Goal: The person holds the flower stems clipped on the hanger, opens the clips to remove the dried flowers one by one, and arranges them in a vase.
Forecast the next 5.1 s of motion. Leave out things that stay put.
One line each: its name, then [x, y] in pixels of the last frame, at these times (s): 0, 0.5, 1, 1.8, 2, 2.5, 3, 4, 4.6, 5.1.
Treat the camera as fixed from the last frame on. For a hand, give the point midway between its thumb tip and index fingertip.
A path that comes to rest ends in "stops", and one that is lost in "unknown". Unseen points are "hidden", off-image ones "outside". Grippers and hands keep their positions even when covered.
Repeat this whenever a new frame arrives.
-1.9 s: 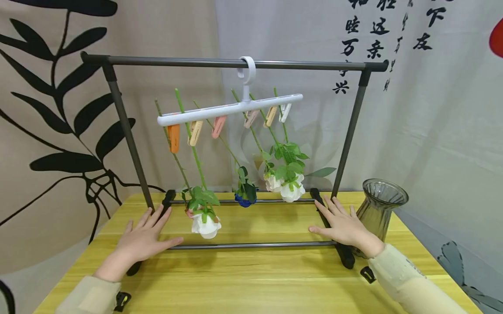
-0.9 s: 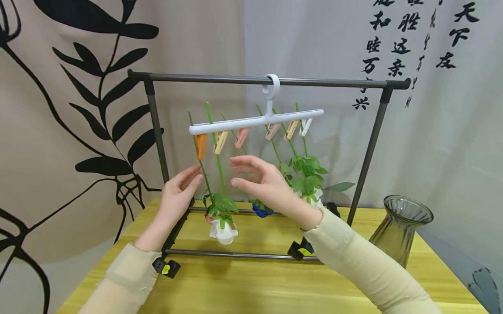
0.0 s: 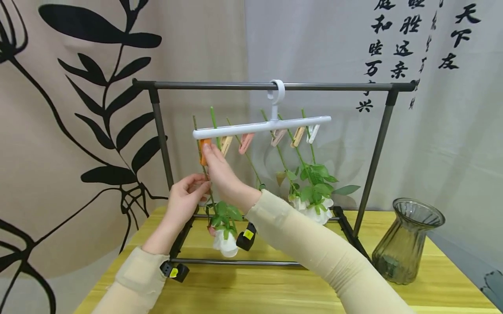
pink rose: [212, 201] [212, 203] [204, 234] [191, 211] [194, 224] [230, 266] [258, 272] [284, 239] [319, 191] [338, 162]
left hand: [206, 181] [206, 184] [200, 208] [176, 175] [181, 182] [236, 212] [261, 220] [234, 187] [214, 161] [218, 149]
right hand: [202, 143] [197, 139] [199, 138] [188, 163] [196, 179] [243, 201] [270, 211] [312, 195] [360, 174] [372, 172]

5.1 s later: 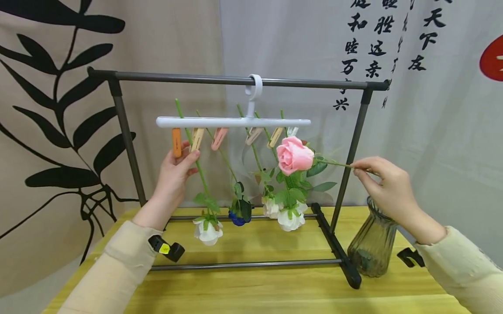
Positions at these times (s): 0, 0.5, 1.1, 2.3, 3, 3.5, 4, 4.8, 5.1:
pink rose: [316, 160] [344, 147] [362, 139] [358, 168] [368, 192] stops
white rose: [207, 199] [207, 199] [207, 199] [207, 199] [207, 199] [207, 199] [212, 198] [209, 200] [209, 211]
left hand: [191, 147] [192, 146] [192, 145] [191, 144] [191, 145] [192, 148] [197, 158] [196, 160] [199, 174]
right hand: [349, 170] [360, 169] [367, 180] [366, 205] [377, 189] [302, 171] [207, 149] [195, 132] [194, 130]

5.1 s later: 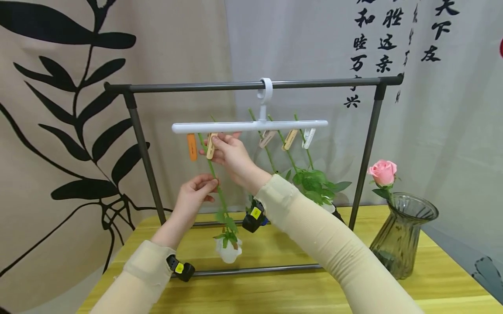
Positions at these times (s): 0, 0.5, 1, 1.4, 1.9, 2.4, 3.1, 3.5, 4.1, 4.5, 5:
white rose: [226, 216] [217, 232] [214, 234] [211, 218] [214, 208] [217, 206] [229, 228] [237, 234] [244, 251] [248, 241] [273, 214]
left hand: [213, 179] [211, 190] [207, 192] [201, 172] [204, 160] [209, 158] [225, 163] [230, 166] [226, 164] [220, 164] [219, 167]
right hand: [206, 136] [205, 136] [205, 136] [204, 137] [210, 153] [231, 178] [219, 213] [227, 211] [233, 228] [242, 202] [258, 186]

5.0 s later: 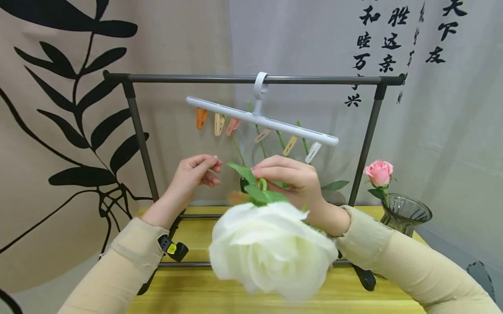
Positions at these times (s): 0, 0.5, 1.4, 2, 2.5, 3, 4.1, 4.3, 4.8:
white rose: [266, 209] [277, 170] [291, 119] [343, 117] [401, 113] [454, 108] [416, 167] [409, 174] [404, 180]
left hand: [215, 161] [218, 161] [221, 141] [221, 137] stops

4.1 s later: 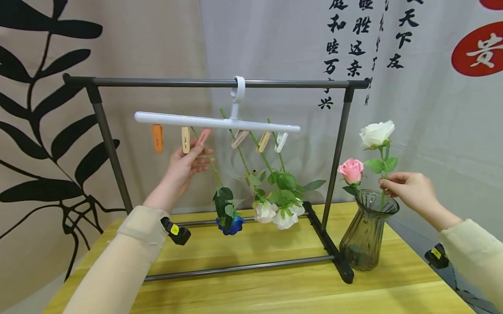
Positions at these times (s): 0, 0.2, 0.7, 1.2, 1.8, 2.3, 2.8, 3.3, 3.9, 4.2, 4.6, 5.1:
white rose: [384, 164] [378, 170] [375, 176] [352, 167] stops
blue rose: [224, 199] [224, 199] [224, 199] [224, 199] [224, 199] [212, 200] [208, 205] [207, 239] [204, 231] [202, 225] [182, 215] [192, 236]
left hand: [199, 141] [201, 141] [200, 141] [200, 141] [206, 149] [203, 158] [204, 162] [209, 198] [204, 188] [202, 181] [198, 173] [214, 177]
right hand: [374, 182] [372, 188] [367, 198] [375, 166] [240, 152] [200, 136] [193, 133] [201, 135] [203, 134] [203, 138] [212, 169] [208, 208]

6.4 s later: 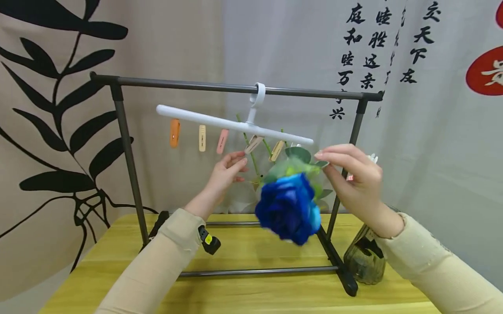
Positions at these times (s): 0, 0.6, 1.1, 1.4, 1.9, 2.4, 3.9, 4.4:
blue rose: [297, 179] [429, 108] [482, 109] [440, 140] [403, 177] [395, 188] [384, 191] [384, 191]
pale blush rose: [259, 181] [259, 181] [259, 181] [259, 181] [269, 188] [273, 188] [266, 198] [274, 198]
left hand: [241, 156] [242, 150] [244, 148] [244, 148] [245, 148] [247, 147] [247, 156] [256, 165]
right hand: [318, 159] [403, 124] [464, 117] [423, 156] [393, 198] [383, 210] [256, 140] [254, 137]

